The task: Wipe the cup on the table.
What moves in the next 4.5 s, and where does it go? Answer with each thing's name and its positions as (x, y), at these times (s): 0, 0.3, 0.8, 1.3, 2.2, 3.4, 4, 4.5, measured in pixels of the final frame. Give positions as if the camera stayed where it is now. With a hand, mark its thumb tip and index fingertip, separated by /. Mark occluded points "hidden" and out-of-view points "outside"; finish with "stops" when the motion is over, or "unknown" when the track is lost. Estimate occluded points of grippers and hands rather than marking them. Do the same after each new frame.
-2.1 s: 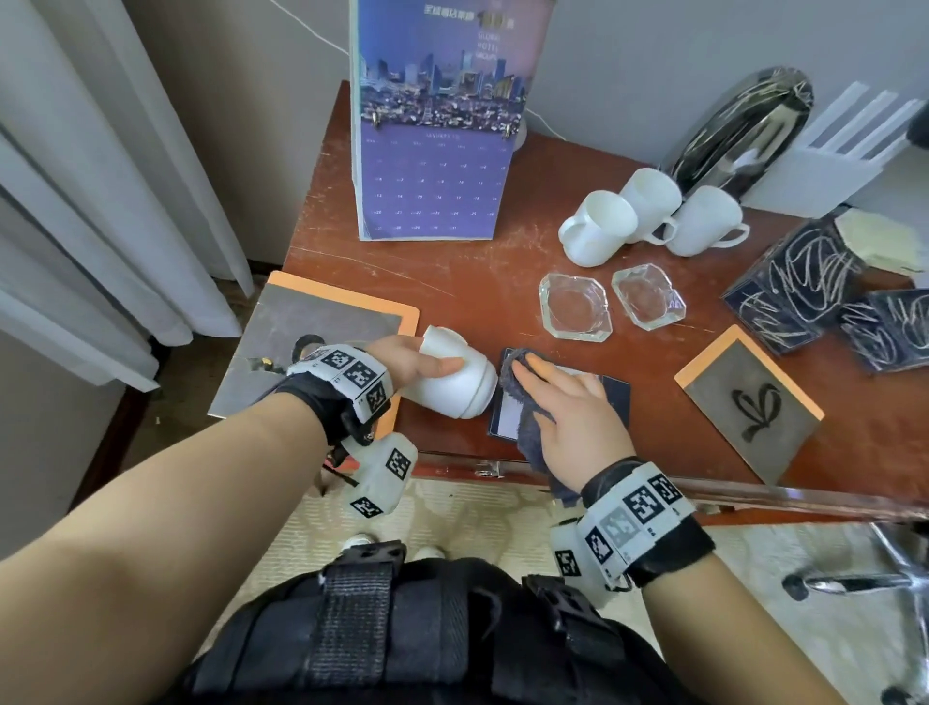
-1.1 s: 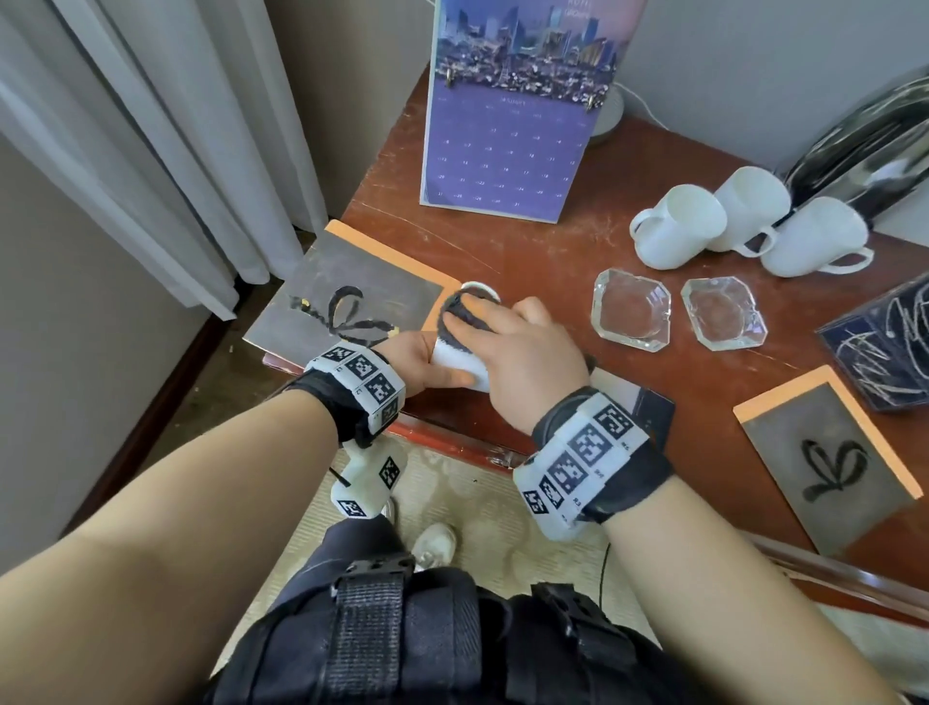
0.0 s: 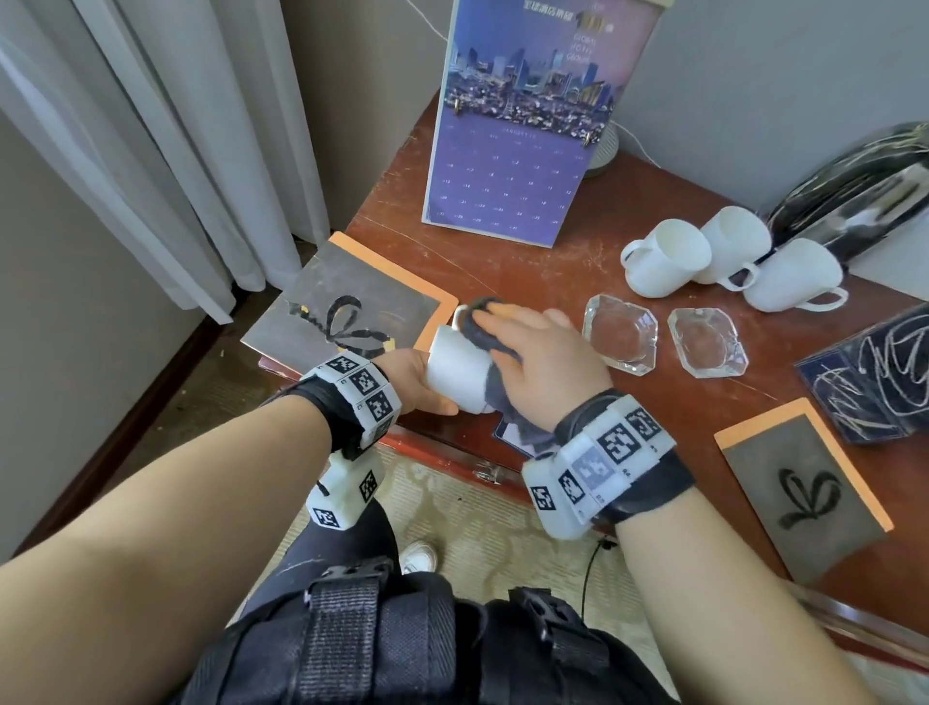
white mug: (462, 366) (463, 364) (464, 374) (500, 322) (502, 355) (520, 248) (581, 243) (631, 195)
dark gray cloth: (499, 372) (490, 389) (527, 433) (516, 335) (560, 412) (653, 455) (756, 406) (776, 403)
left hand: (454, 408)/(462, 381) (454, 406)/(461, 383) (506, 353)/(462, 360) (485, 379)/(506, 361) (478, 392)/(501, 380) (536, 265)/(536, 275) (601, 231)/(586, 229) (626, 232)/(624, 220)
right hand: (500, 342)/(469, 304) (500, 414)/(464, 383) (522, 397)/(502, 360) (556, 373)/(496, 335) (550, 355)/(527, 304) (656, 401)/(652, 358) (747, 357)/(728, 322) (762, 355)/(740, 322)

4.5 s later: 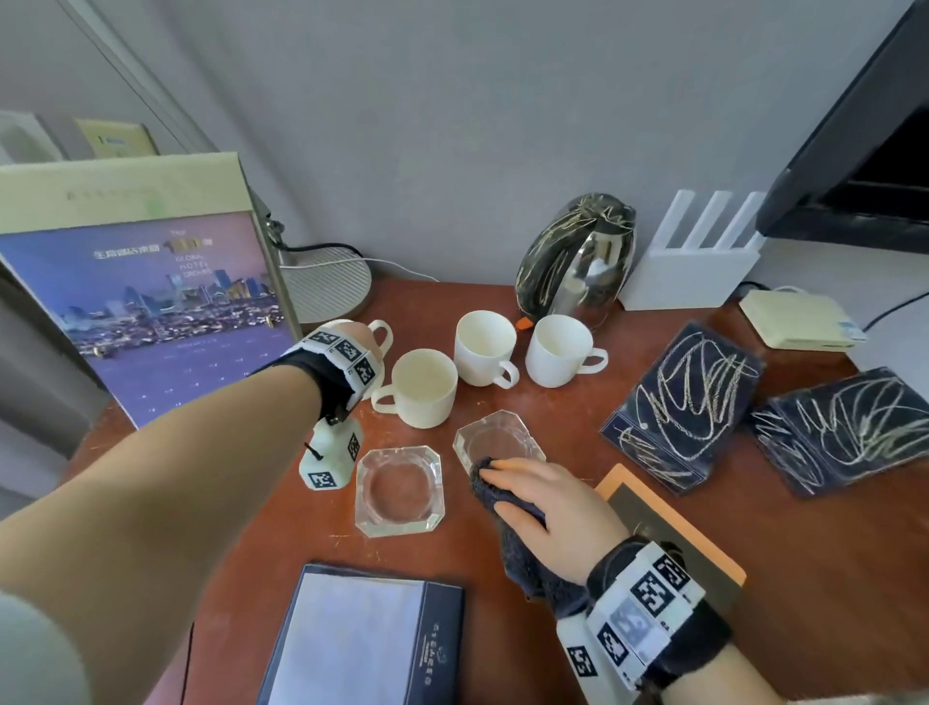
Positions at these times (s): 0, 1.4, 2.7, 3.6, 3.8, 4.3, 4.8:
white mug: (422, 388) (427, 388) (112, 619) (136, 610) (152, 602) (153, 612) (144, 615)
dark gray cloth: (525, 545) (518, 520) (173, 678) (136, 652) (146, 663) (130, 665) (106, 658)
left hand: (343, 398)/(345, 381) (416, 400)/(409, 378) (46, 677)/(134, 610) (82, 645)/(112, 629) (127, 628)/(114, 634) (127, 629)/(101, 643) (111, 653)/(139, 625)
right hand: (494, 496)/(469, 461) (494, 469)/(474, 435) (155, 612)/(157, 571) (129, 603)/(98, 562) (146, 638)/(99, 599) (134, 636)/(81, 582) (94, 608)/(58, 557)

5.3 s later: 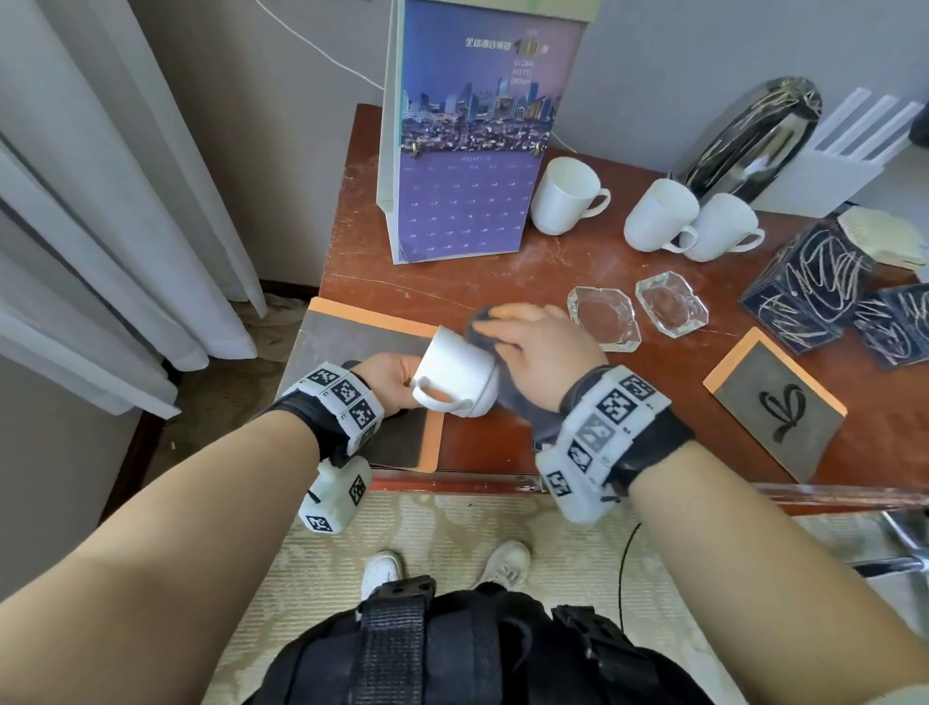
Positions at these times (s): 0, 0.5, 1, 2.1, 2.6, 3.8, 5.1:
white mug: (457, 374) (457, 374) (467, 380) (466, 397) (462, 399) (486, 397) (489, 375)
dark gray cloth: (514, 385) (534, 426) (545, 442) (509, 432) (511, 433) (555, 450) (548, 428)
left hand: (439, 400)/(442, 392) (447, 408)/(448, 391) (498, 388)/(480, 383) (479, 427)/(485, 404) (478, 427)/(475, 403) (511, 373)/(483, 368) (475, 404)/(490, 372)
right hand: (507, 339)/(467, 317) (521, 383)/(479, 366) (530, 391)/(498, 367) (501, 403)/(457, 381) (497, 380)/(458, 357) (551, 401)/(533, 358) (545, 381)/(505, 347)

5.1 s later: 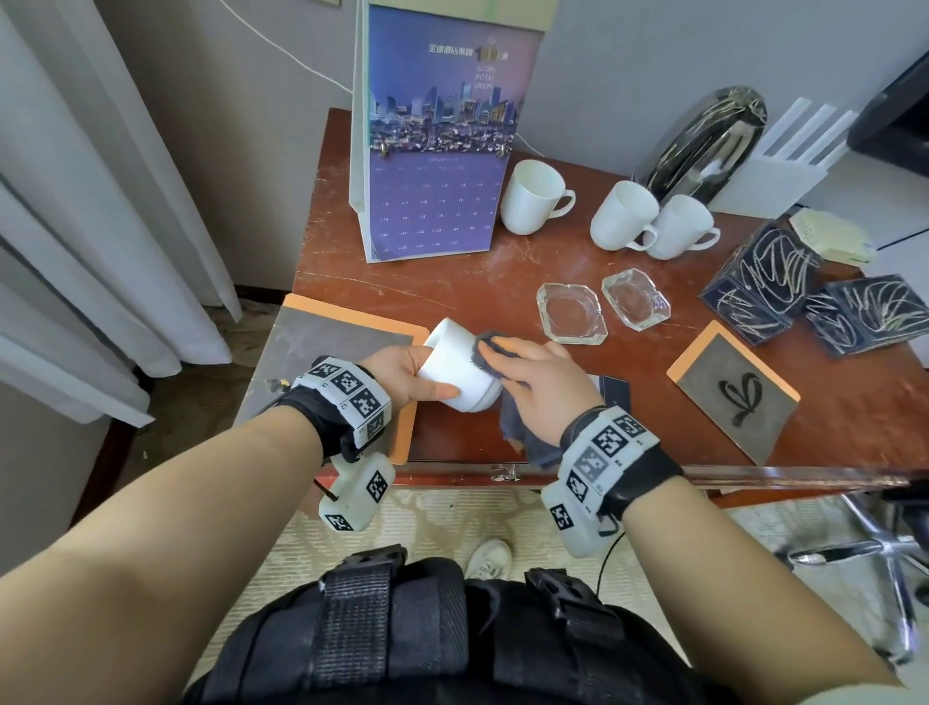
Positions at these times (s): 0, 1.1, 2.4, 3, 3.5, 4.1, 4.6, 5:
white mug: (460, 366) (415, 386) (419, 392) (430, 396) (443, 384) (447, 385) (446, 389) (437, 403)
dark gray cloth: (517, 414) (447, 391) (482, 440) (509, 423) (492, 400) (532, 393) (520, 391) (497, 414)
left hand: (447, 394)/(461, 364) (432, 411)/(428, 401) (415, 428)/(418, 414) (447, 416)/(430, 393) (468, 414)/(454, 395) (451, 420)/(448, 401) (455, 430)/(439, 417) (457, 434)/(427, 426)
right hand: (512, 369)/(474, 338) (442, 354)/(404, 325) (476, 395)/(429, 377) (508, 375)/(478, 345) (477, 381)/(433, 375) (502, 362)/(460, 370) (486, 364)/(445, 367) (453, 382)/(410, 379)

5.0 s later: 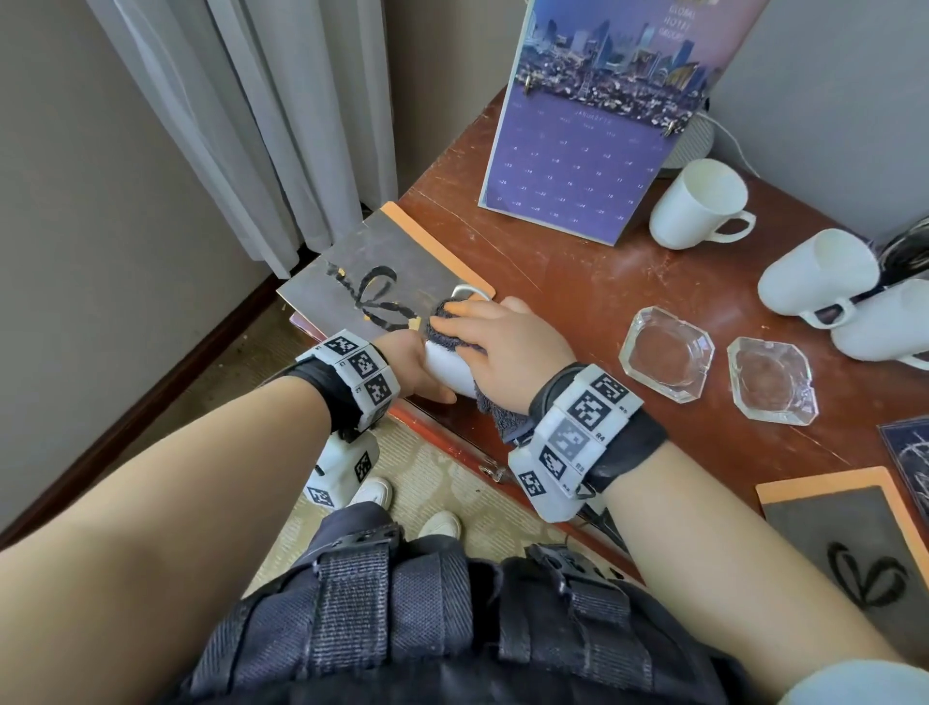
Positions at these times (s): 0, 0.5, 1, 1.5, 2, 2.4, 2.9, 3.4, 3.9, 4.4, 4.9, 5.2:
white mug: (454, 359) (467, 353) (468, 354) (477, 358) (464, 371) (464, 366) (472, 360) (476, 352) (473, 353) (484, 345) (478, 336) (513, 308)
dark gray cloth: (491, 395) (541, 405) (541, 408) (558, 374) (525, 392) (541, 389) (548, 382) (539, 381) (530, 390) (554, 373) (578, 392) (570, 353)
left hand: (454, 397)/(437, 377) (454, 396)/(446, 374) (472, 388)/(483, 368) (465, 395)/(466, 373) (444, 381)/(461, 367) (438, 384)/(456, 364) (468, 366)/(469, 356) (491, 349)/(486, 344) (499, 371)/(490, 352) (513, 353)/(492, 327) (478, 352)/(475, 341) (479, 341)/(496, 340)
right hand: (460, 337)/(425, 314) (523, 354)/(479, 340) (525, 355)/(482, 343) (548, 327)/(516, 300) (498, 346)/(459, 341) (522, 352)/(486, 370) (529, 327)/(500, 321) (533, 348)/(499, 328) (527, 334)/(493, 309) (547, 320)/(506, 307) (583, 337)/(555, 311) (570, 290)/(538, 259)

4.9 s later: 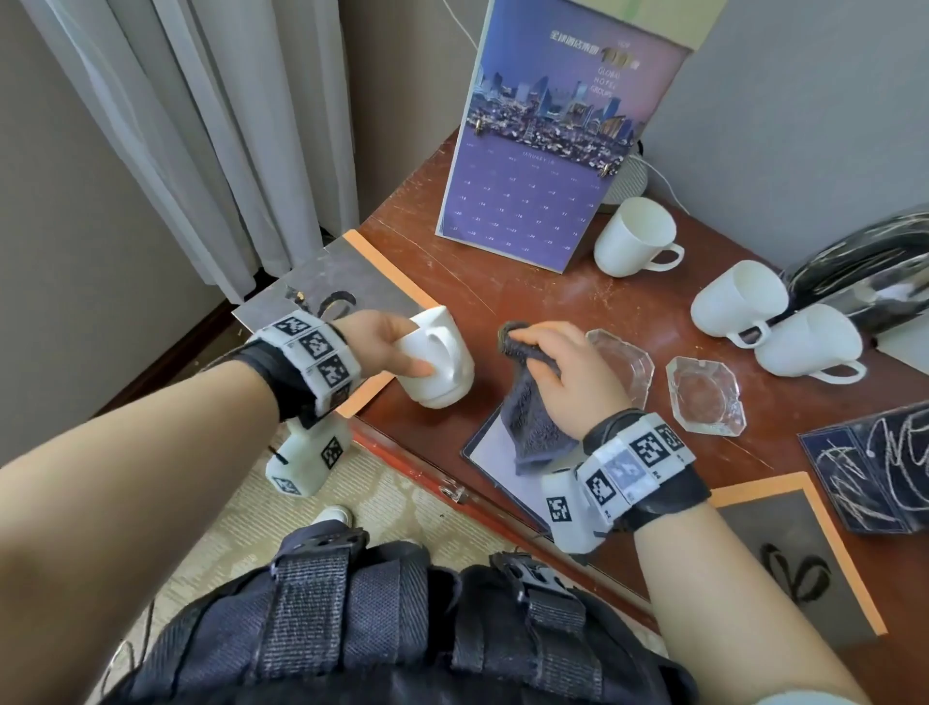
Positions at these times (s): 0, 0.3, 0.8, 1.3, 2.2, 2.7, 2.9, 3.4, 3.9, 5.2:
white mug: (434, 358) (466, 331) (488, 274) (548, 284) (612, 278) (615, 267) stops
white mug: (739, 299) (739, 299) (739, 299) (739, 299) (739, 299) (739, 299) (739, 300) (733, 310) (594, 331) (470, 355)
dark gray cloth: (530, 410) (520, 372) (585, 385) (682, 459) (791, 454) (813, 459) (812, 463) (809, 481) (694, 442) (495, 413)
left hand: (435, 374)/(432, 362) (434, 362)/(450, 361) (482, 303)/(480, 298) (564, 306)/(555, 279) (622, 306)/(602, 295) (712, 319)/(750, 275) (732, 326)/(731, 303) (740, 317)/(724, 301) (604, 330)/(615, 313) (443, 380)/(462, 364)
right hand: (533, 358)/(507, 333) (518, 314)/(489, 285) (595, 326)/(571, 301) (710, 389)/(699, 347) (798, 393)/(770, 362) (828, 402)/(812, 366) (816, 409)/(801, 374) (817, 428)/(802, 393) (705, 376)/(691, 342) (510, 357)/(500, 345)

